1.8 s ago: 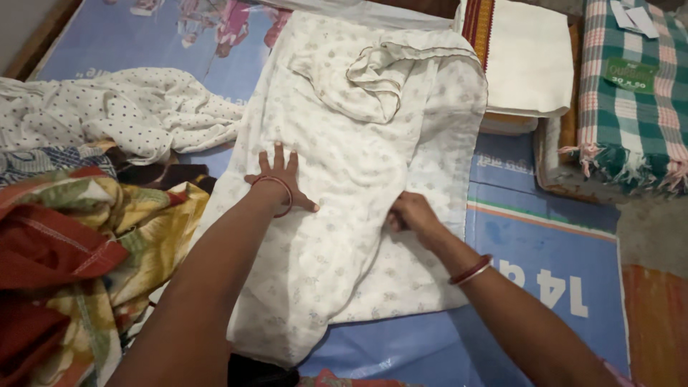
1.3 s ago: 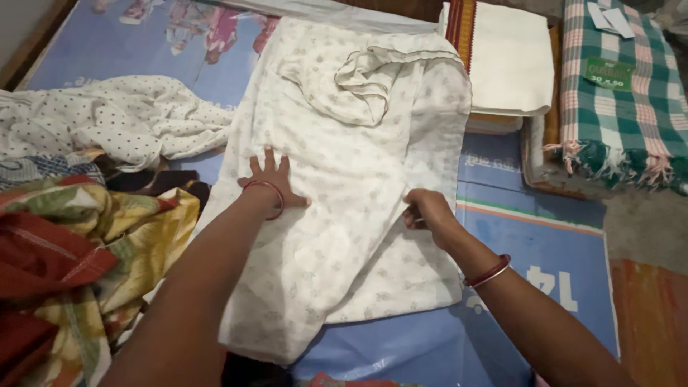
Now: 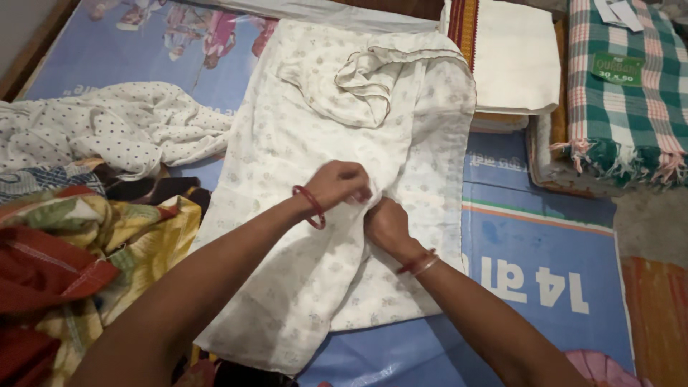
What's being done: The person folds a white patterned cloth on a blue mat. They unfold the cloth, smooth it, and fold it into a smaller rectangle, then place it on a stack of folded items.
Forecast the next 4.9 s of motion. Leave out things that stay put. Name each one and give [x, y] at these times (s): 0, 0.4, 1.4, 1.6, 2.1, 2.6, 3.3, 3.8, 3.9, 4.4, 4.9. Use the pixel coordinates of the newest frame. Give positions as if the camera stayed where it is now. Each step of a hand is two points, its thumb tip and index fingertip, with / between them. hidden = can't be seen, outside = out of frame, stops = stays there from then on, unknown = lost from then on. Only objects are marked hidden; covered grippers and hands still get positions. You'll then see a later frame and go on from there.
white cloth with gray floral pattern: [335, 177] [337, 177] [345, 182] [344, 180] [339, 183] [341, 173] [343, 171] stops
left hand: [364, 182]/[365, 191] [303, 222]/[292, 163] stops
right hand: [373, 211]/[371, 207] [374, 213]/[380, 213] [425, 226]/[429, 232] [452, 235]/[457, 235] [454, 194]/[458, 201] [436, 210]/[441, 215] [422, 226]/[426, 236] [431, 194]/[429, 202] [439, 196]/[435, 203] [431, 212]/[434, 204] [376, 260]/[375, 251]

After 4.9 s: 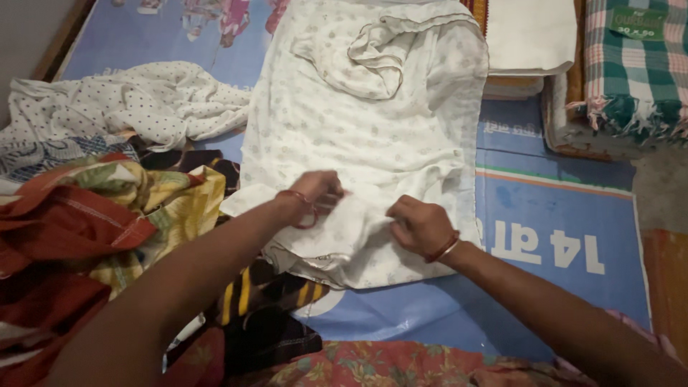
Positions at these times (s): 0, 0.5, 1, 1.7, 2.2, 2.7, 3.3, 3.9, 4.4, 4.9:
white cloth with gray floral pattern: [360, 138] [356, 138] [358, 134] [358, 136] [358, 138] [358, 150] [357, 143] [363, 120] [361, 121] [374, 104]
left hand: [336, 183]/[337, 190] [372, 213]/[363, 215] [342, 172]/[344, 179] [314, 172]/[314, 186] [315, 171]/[311, 184] [321, 175]/[309, 189] [319, 156]/[315, 147] [342, 76]/[331, 54] [374, 59]/[360, 61] outside
right hand: [391, 223]/[390, 215] [400, 228]/[401, 219] [391, 233]/[389, 225] [347, 226]/[355, 216] [420, 242]/[426, 240] [497, 298]/[502, 292] [425, 172]/[429, 170] [388, 54]/[390, 24] [412, 7]/[420, 1] outside

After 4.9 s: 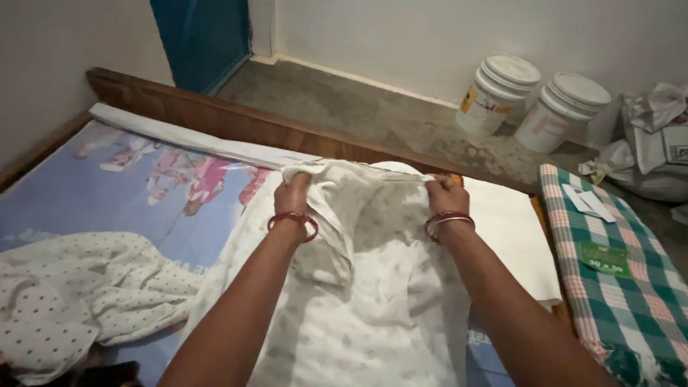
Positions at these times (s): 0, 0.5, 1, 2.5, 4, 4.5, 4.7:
white cloth with gray floral pattern: [349, 296] [352, 307] [384, 326] hidden hidden hidden hidden
left hand: [308, 175]/[311, 177] [405, 163]/[402, 151] [361, 198]/[358, 175] unknown
right hand: [429, 184]/[426, 181] [399, 195]/[425, 125] [552, 119]/[540, 106] unknown

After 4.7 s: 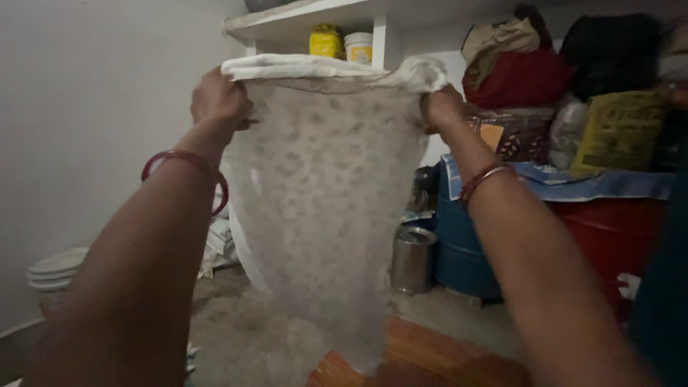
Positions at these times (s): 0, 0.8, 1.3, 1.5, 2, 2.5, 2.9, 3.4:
white cloth with gray floral pattern: [323, 204] [334, 290] [327, 282] [327, 283] [302, 231] [197, 140] [108, 214] outside
left hand: [239, 85]/[246, 87] [237, 167]/[229, 161] [239, 171]/[234, 172] [237, 186]/[242, 179] [199, 63]/[182, 32] outside outside outside
right hand: [428, 99]/[424, 106] [430, 154]/[432, 148] [429, 149]/[433, 145] [407, 185]/[415, 186] [408, 65]/[415, 60] outside [259, 36]/[259, 34] [31, 181]/[48, 188]

